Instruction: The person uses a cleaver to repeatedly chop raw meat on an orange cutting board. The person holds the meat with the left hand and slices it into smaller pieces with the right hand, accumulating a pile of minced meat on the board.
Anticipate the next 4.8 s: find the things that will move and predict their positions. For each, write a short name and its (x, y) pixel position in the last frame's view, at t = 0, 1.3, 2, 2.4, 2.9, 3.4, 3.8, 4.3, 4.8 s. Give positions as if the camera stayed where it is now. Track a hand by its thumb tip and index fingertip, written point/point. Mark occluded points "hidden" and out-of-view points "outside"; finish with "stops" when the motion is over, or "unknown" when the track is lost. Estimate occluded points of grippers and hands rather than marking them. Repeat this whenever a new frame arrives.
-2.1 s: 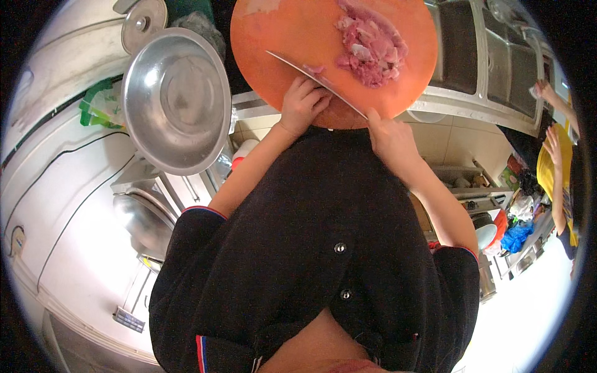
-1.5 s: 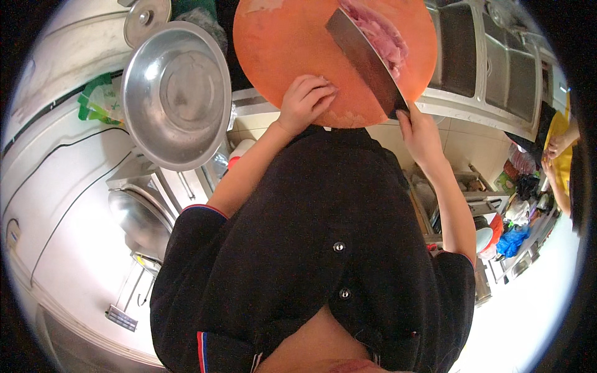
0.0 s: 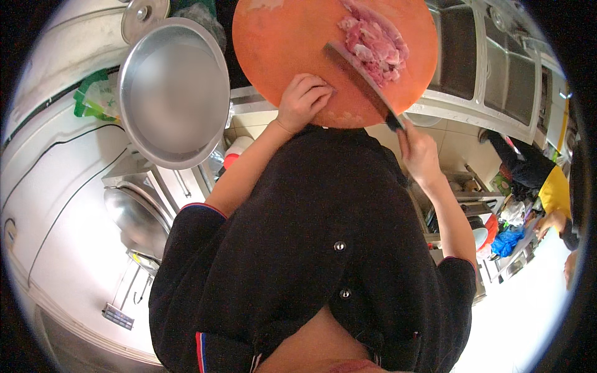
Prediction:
steel cleaver: (362, 82) (317, 83) (381, 48) (365, 63) (364, 71) (354, 99) (330, 78) (335, 82) (352, 71)
small chunk of raw meat: (329, 90) (322, 90) (322, 90) (315, 90) (335, 80) (329, 87) (329, 84) (330, 87) (328, 74)
left hand: (328, 97)/(328, 90) (324, 98)/(323, 92) (324, 98)/(323, 89) (318, 95)/(315, 86) (334, 94)/(336, 82) (333, 92)/(334, 83) (332, 91)/(332, 83) stops
right hand: (402, 134)/(402, 122) (373, 128)/(371, 121) (409, 91)/(408, 91) (395, 110)/(392, 102) (402, 126)/(402, 112) (409, 160)/(405, 144) (390, 128)/(385, 117) (391, 134)/(387, 123) (389, 111)/(389, 99)

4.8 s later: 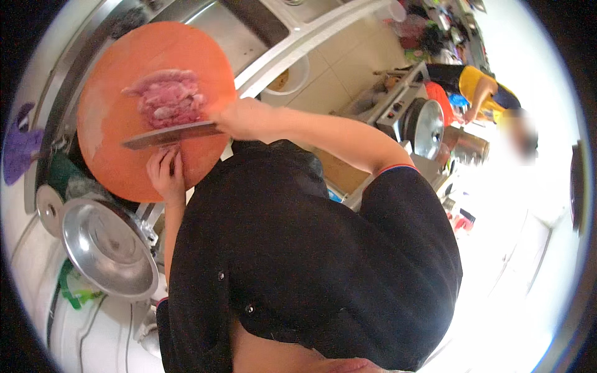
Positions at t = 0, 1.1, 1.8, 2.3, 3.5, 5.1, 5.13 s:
steel cleaver: (173, 135) (181, 150) (203, 148) (187, 122) (199, 150) (177, 154) (189, 137)
small chunk of raw meat: (169, 149) (177, 154) (178, 155) (175, 152) (177, 155) stops
right hand: (223, 128)/(216, 121) (248, 142)/(236, 138) (269, 146)/(261, 143) (241, 127)/(239, 119) (261, 147)/(252, 142) (236, 138)/(227, 132) (239, 132)/(232, 125)

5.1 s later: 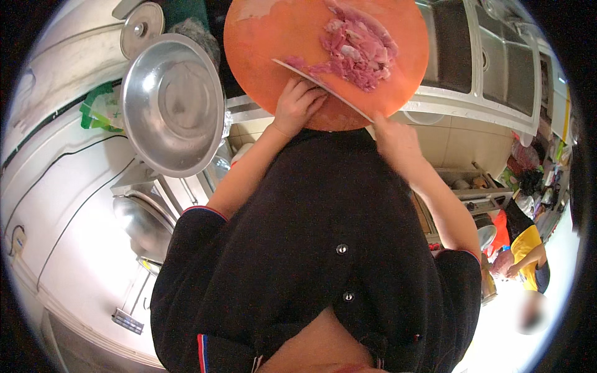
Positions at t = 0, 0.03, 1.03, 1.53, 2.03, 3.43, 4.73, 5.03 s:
steel cleaver: (325, 88) (347, 87) (381, 43) (358, 64) (348, 104) (351, 83) (326, 81) (351, 87)
right hand: (384, 126)/(381, 115) (390, 125)/(389, 114) (409, 91)/(404, 81) (396, 114)/(398, 108) (412, 159)/(407, 147) (400, 134)/(402, 128) (379, 125)/(381, 118) (395, 136)/(400, 132)

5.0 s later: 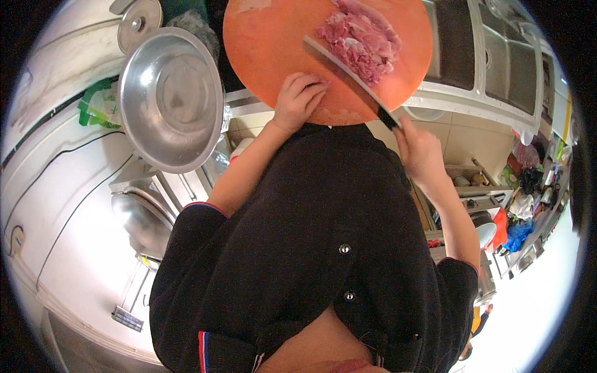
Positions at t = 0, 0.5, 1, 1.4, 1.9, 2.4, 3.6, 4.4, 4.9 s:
steel cleaver: (352, 81) (324, 85) (320, 86) (325, 77) (342, 99) (324, 88) (376, 60) (364, 73) (362, 79)
left hand: (323, 94)/(324, 87) (319, 95)/(321, 88) (319, 96)/(321, 88) (323, 94)/(324, 89) (321, 94)/(321, 87) (320, 94)/(319, 88) (300, 91)/(296, 80) (315, 89)/(313, 74) (319, 98)/(318, 89)
right hand: (397, 132)/(402, 127) (385, 135)/(385, 130) (385, 132)/(381, 125) (381, 120)/(380, 112) (397, 148)/(399, 145) (383, 134)/(383, 129) (403, 110)/(401, 104) (396, 116)/(398, 109) (388, 128)/(393, 120)

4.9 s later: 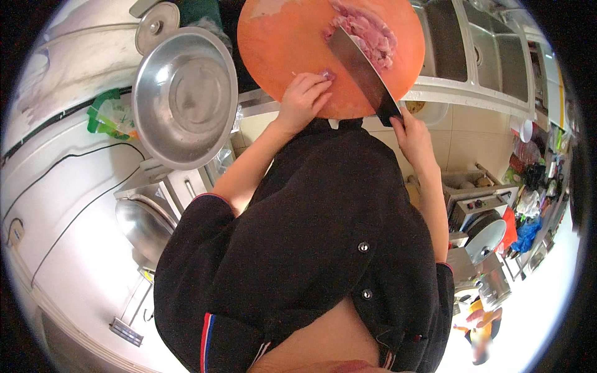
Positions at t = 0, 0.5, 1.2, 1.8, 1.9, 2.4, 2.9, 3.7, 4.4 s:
steel cleaver: (365, 76) (343, 83) (347, 96) (338, 83) (354, 97) (359, 77) (337, 83) (347, 73) (332, 84)
right hand: (393, 119)/(396, 112) (390, 139)/(390, 130) (402, 148)/(395, 132) (393, 136)/(387, 124) (401, 146)/(396, 136) (399, 127)/(399, 119) (394, 135)/(389, 126) (389, 115)/(388, 107) (389, 134)/(384, 124)

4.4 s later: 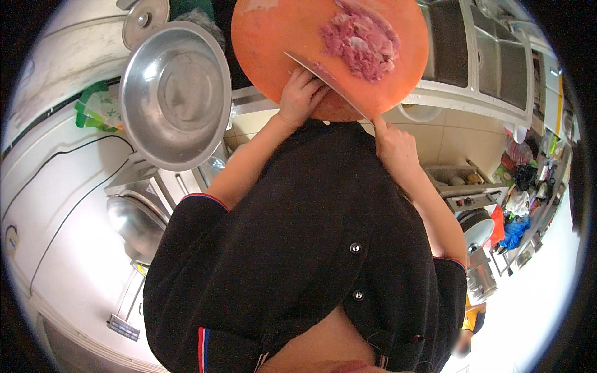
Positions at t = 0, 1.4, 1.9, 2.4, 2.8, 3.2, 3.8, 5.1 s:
steel cleaver: (329, 84) (345, 101) (366, 73) (334, 89) (333, 86) (379, 70) (346, 102) (343, 101)
right hand: (385, 138)/(381, 127) (392, 150)/(389, 141) (394, 125)/(396, 118) (389, 145)/(386, 136) (387, 141)/(383, 131) (406, 124)/(405, 122) (391, 154)/(389, 145) (389, 154)/(388, 146)

